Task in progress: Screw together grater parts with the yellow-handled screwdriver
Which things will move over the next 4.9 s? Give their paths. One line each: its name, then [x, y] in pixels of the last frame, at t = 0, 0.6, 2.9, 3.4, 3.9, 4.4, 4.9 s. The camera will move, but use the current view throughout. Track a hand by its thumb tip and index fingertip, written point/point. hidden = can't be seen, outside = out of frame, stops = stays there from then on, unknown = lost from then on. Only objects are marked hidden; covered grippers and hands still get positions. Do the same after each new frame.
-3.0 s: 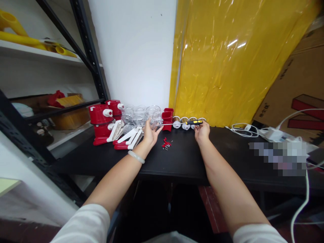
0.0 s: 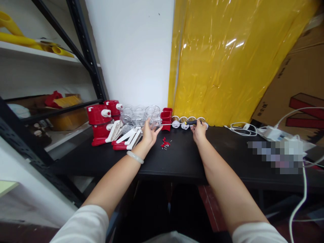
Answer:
yellow and black screwdriver: [188, 123] [188, 125] [190, 129] [193, 128] [192, 126] stops
left hand: [150, 119]/[149, 119] [150, 119]/[149, 119] [160, 120]/[152, 121] [154, 117]/[153, 121] stops
right hand: [198, 119]/[198, 122] [196, 118]/[198, 121] [203, 123]/[199, 122] stops

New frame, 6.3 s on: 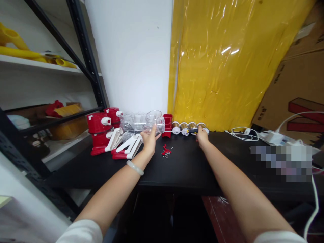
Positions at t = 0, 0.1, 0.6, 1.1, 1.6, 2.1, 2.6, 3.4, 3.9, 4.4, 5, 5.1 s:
left hand: [155, 124]/[149, 129] [156, 122]/[151, 127] [156, 123]/[149, 126] [155, 123]/[155, 125] [156, 124]/[156, 126] [156, 125]/[158, 126] [156, 125]/[157, 126] stops
right hand: [197, 125]/[195, 128] [198, 126]/[197, 128] [198, 130]/[195, 134] [201, 128]/[202, 128] [205, 128]/[205, 128] [207, 129]/[206, 128] [206, 129]/[206, 127] [208, 125]/[203, 131] [207, 125]/[203, 132] [209, 125]/[205, 131] [206, 128]/[206, 127] [210, 124]/[205, 130]

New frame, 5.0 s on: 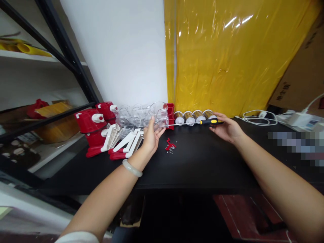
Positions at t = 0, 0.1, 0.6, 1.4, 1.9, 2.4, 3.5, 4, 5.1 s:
right hand: [216, 115]/[215, 114] [220, 110]/[213, 118] [218, 116]/[215, 116] [216, 112]/[211, 120] [220, 111]/[213, 118] [217, 115]/[214, 117] [219, 110]/[214, 119] [219, 111]/[215, 117] [214, 117]/[215, 116]

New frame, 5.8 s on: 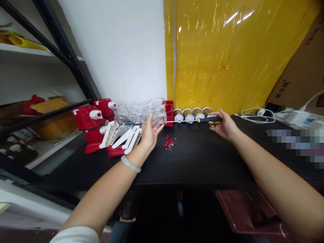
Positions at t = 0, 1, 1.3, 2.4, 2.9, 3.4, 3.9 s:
right hand: [217, 110]/[213, 116] [212, 117]/[212, 115] [220, 107]/[211, 117] [215, 112]/[214, 115] [215, 117]/[215, 113] [210, 118]/[213, 114] [210, 115]/[211, 117]

